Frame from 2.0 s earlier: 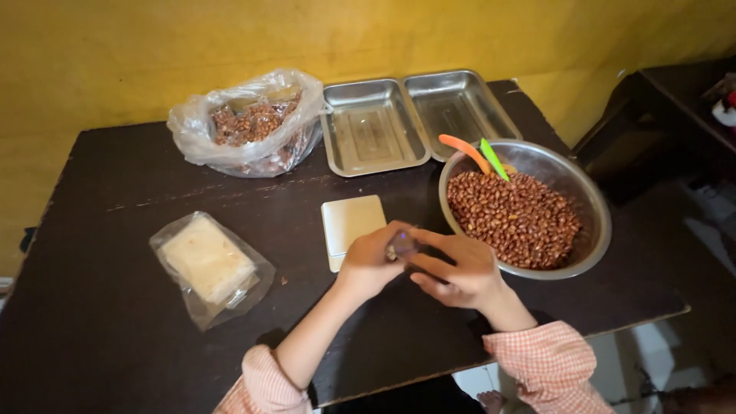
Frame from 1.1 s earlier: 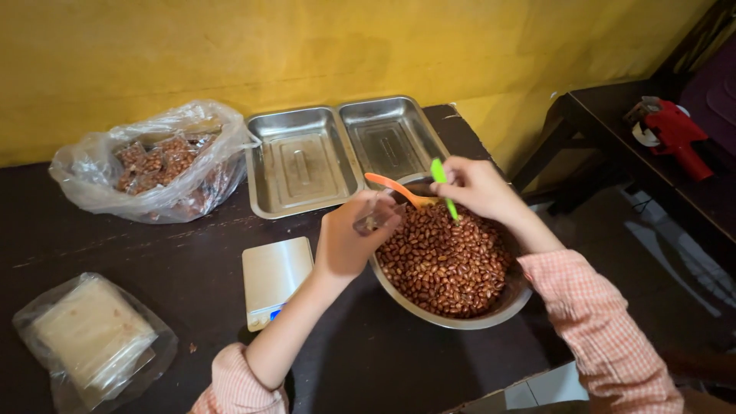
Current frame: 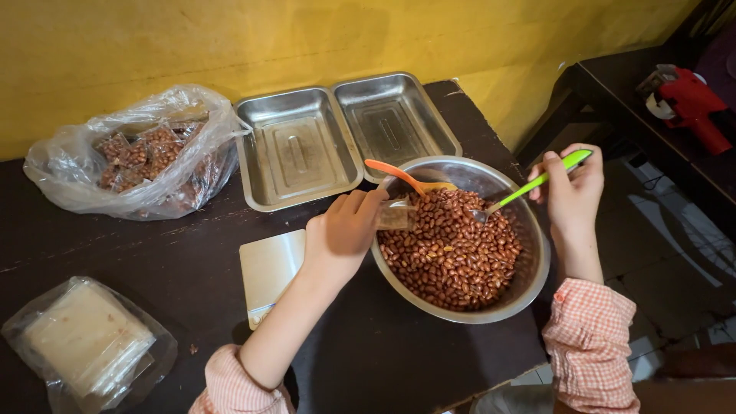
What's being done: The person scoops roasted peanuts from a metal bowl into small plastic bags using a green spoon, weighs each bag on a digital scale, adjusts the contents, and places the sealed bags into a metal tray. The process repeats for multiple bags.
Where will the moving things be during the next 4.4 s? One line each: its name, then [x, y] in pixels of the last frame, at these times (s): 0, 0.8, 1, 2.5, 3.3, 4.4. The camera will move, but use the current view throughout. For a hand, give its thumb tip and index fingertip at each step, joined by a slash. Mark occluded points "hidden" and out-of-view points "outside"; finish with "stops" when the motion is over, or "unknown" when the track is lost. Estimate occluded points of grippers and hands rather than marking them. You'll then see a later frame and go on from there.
green-handled metal spoon: [520, 192] [535, 169] [528, 176] [563, 145] [555, 147] [588, 133]
small clear plastic bag: [391, 215] [421, 180] [428, 181] [425, 181] [431, 183] [418, 179]
left hand: [366, 209]/[380, 198] [402, 189]/[407, 180] [413, 187]/[418, 181] [424, 182]/[401, 205] [403, 183]/[419, 173] [428, 186]/[432, 161]
right hand: [550, 154]/[565, 154] [558, 122]/[579, 120] [550, 135]/[566, 132] [618, 112]/[639, 117] [602, 115]/[624, 116] [691, 106]/[695, 116]

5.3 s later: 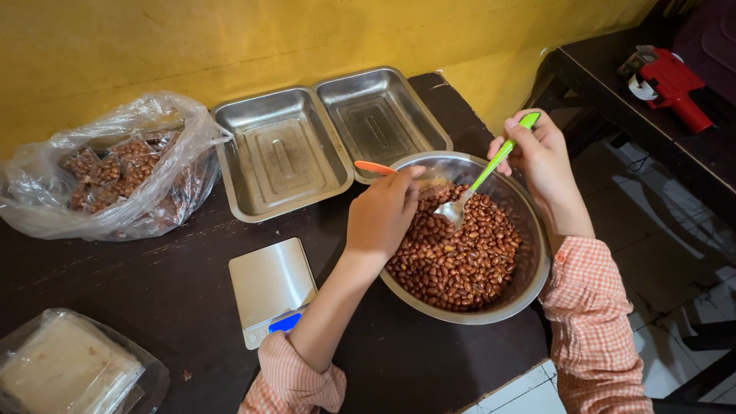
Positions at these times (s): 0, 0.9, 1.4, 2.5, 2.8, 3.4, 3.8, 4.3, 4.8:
green-handled metal spoon: [482, 177] [518, 155] [540, 147] [515, 161] [533, 155] [501, 161] [559, 139] [479, 188] [472, 186]
small clear plastic bag: [425, 184] [432, 188] [413, 191] [424, 193] [424, 192] [422, 195] [406, 191] stops
left hand: [411, 195]/[419, 171] [415, 196]/[421, 174] [425, 202]/[424, 176] [424, 202]/[428, 178] [423, 203]/[427, 179] [420, 210]/[421, 179] [426, 198]/[423, 173] [422, 200]/[420, 173] [417, 200]/[423, 174]
right hand: [508, 120]/[509, 119] [576, 100]/[597, 108] [633, 119]/[644, 124] [554, 111]/[560, 114] [582, 105]/[589, 111] [559, 125]/[571, 120] [663, 110]/[671, 112] [493, 151]/[493, 149] [486, 151]/[499, 135]

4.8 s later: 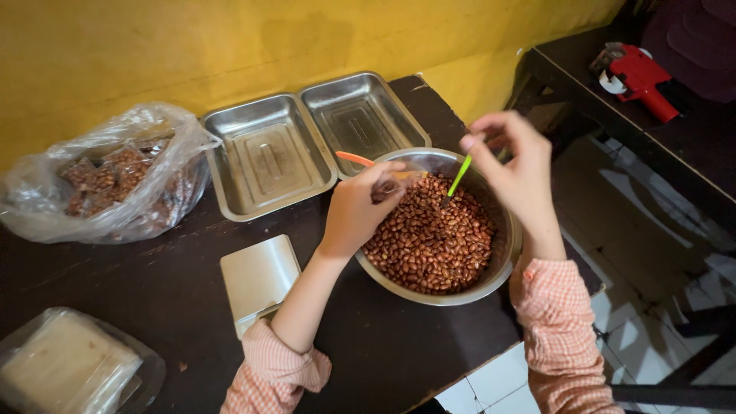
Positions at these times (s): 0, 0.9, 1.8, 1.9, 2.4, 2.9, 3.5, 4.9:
small clear plastic bag: [392, 184] [261, 283] [266, 263] [266, 263] [266, 263] [266, 263] [266, 263] [267, 307]
left hand: [402, 190]/[406, 165] [249, 293]/[251, 290] [230, 300]/[219, 260] [230, 299]/[221, 259] [229, 299]/[219, 259] [234, 297]/[221, 256] [232, 296]/[213, 256] [299, 318]/[288, 283]
right hand: [462, 140]/[473, 124] [278, 283]/[267, 284] [324, 275]/[293, 232] [328, 274]/[299, 228] [325, 271]/[300, 228] [325, 269]/[301, 229] [329, 261]/[304, 226] [269, 291]/[264, 288]

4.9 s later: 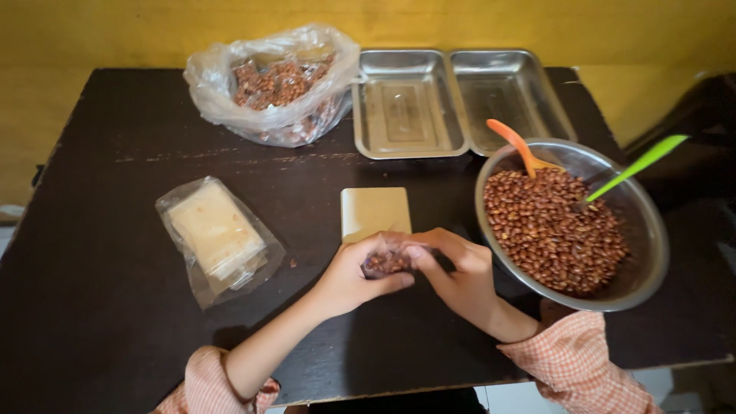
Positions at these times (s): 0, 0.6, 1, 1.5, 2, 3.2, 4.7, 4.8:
green-handled metal spoon: [611, 184] [601, 186] [652, 218] [691, 227] [717, 224] outside [619, 212] [619, 212]
small clear plastic bag: [389, 260] [479, 201] [550, 195] [559, 207] [566, 212] [568, 218] [474, 229] [456, 229]
left hand: [411, 282]/[411, 245] [501, 220]/[503, 191] [570, 218]/[574, 191] [577, 237]/[577, 208] [583, 243]/[581, 217] [588, 250]/[578, 227] [501, 256]/[493, 206] [448, 248]/[441, 212]
right hand: [405, 247]/[401, 242] [638, 164]/[654, 146] [650, 219]/[656, 209] [718, 214]/[730, 223] outside outside [507, 221]/[508, 208] [468, 228]/[467, 217]

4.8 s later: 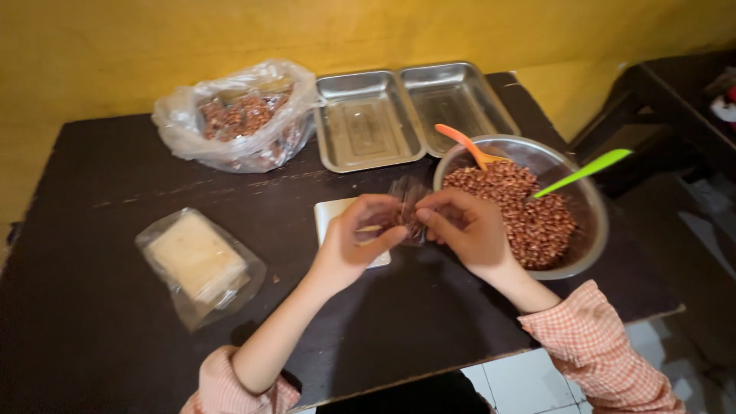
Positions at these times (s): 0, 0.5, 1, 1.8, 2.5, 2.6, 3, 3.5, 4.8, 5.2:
small clear plastic bag: [411, 215] [345, 237] [343, 231] [340, 229] [340, 229] [340, 229] [349, 232] [429, 230] [518, 244] [411, 239]
left hand: [405, 232]/[396, 202] [333, 248]/[334, 252] [313, 244]/[330, 231] [306, 243]/[304, 209] [314, 244]/[317, 217] [323, 247]/[330, 229] [336, 231]/[336, 227] [434, 239]/[431, 217] [511, 221]/[513, 230] [399, 234]/[399, 227]
right hand: [420, 212]/[418, 203] [364, 245]/[361, 242] [381, 233]/[357, 217] [387, 229]/[376, 205] [377, 240]/[369, 208] [373, 245]/[362, 219] [368, 231]/[366, 229] [437, 235]/[441, 223] [541, 221]/[529, 242] [434, 233]/[426, 235]

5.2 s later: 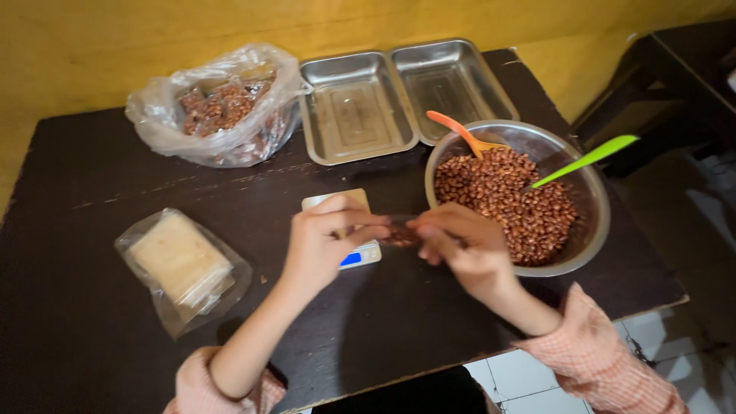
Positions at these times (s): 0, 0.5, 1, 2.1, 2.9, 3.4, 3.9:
small clear plastic bag: [400, 232] [329, 233] [325, 227] [325, 227] [342, 246] [350, 245] [394, 231]
left hand: [387, 227]/[387, 220] [306, 252]/[316, 244] [291, 253]/[299, 229] [312, 255]/[313, 240] [327, 242]/[328, 237] [350, 259]/[345, 241] [391, 244]/[386, 230]
right hand: [425, 225]/[417, 227] [352, 249]/[341, 241] [376, 244]/[347, 219] [381, 237]/[363, 208] [369, 255]/[364, 245] [359, 254]/[357, 247] [402, 244]/[402, 230]

